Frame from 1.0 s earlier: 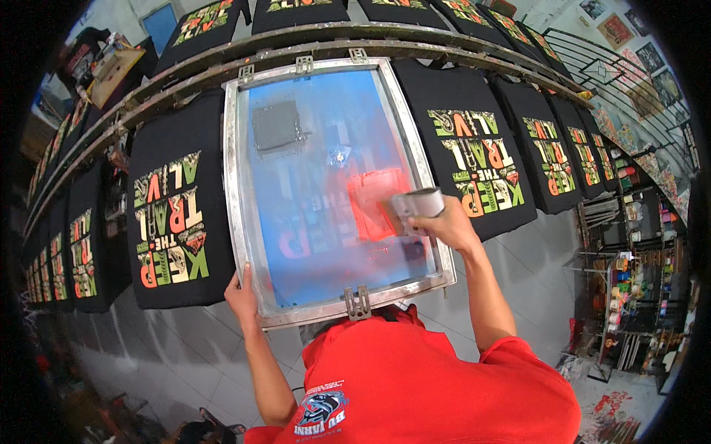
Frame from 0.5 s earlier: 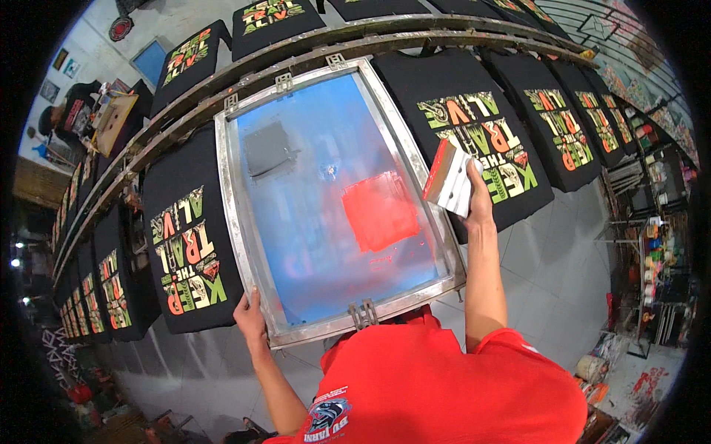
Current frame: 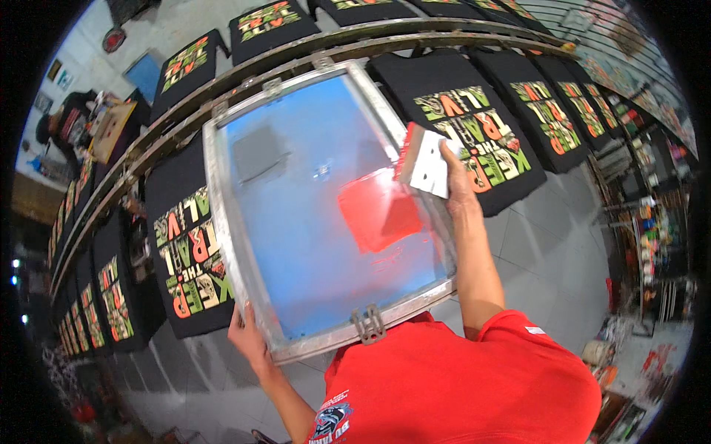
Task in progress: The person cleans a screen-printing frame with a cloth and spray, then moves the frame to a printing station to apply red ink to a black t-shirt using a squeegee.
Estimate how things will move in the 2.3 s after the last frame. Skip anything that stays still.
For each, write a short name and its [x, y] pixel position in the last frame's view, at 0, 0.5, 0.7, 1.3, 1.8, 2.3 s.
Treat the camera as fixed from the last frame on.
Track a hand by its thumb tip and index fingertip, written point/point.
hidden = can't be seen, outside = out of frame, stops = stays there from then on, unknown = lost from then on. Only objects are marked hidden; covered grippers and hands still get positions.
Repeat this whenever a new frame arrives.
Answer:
aluminum screen-printing frame with blue mesh: [328, 206] [213, 283] [206, 285] [197, 265] [190, 263] [185, 259]
metal-handled squeegee with red ink: [424, 162] [264, 249] [252, 255] [253, 239] [256, 225] [262, 230]
left hand: [247, 304]/[240, 299] [173, 365]/[171, 360] [170, 361]/[170, 357] [164, 336]/[164, 332] [164, 328]/[165, 322] [163, 326]/[163, 321]
right hand: [441, 142]/[427, 144] [271, 228]/[266, 229] [255, 235]/[254, 236] [256, 222]/[259, 223] [261, 211]/[263, 207] [265, 213]/[266, 208]

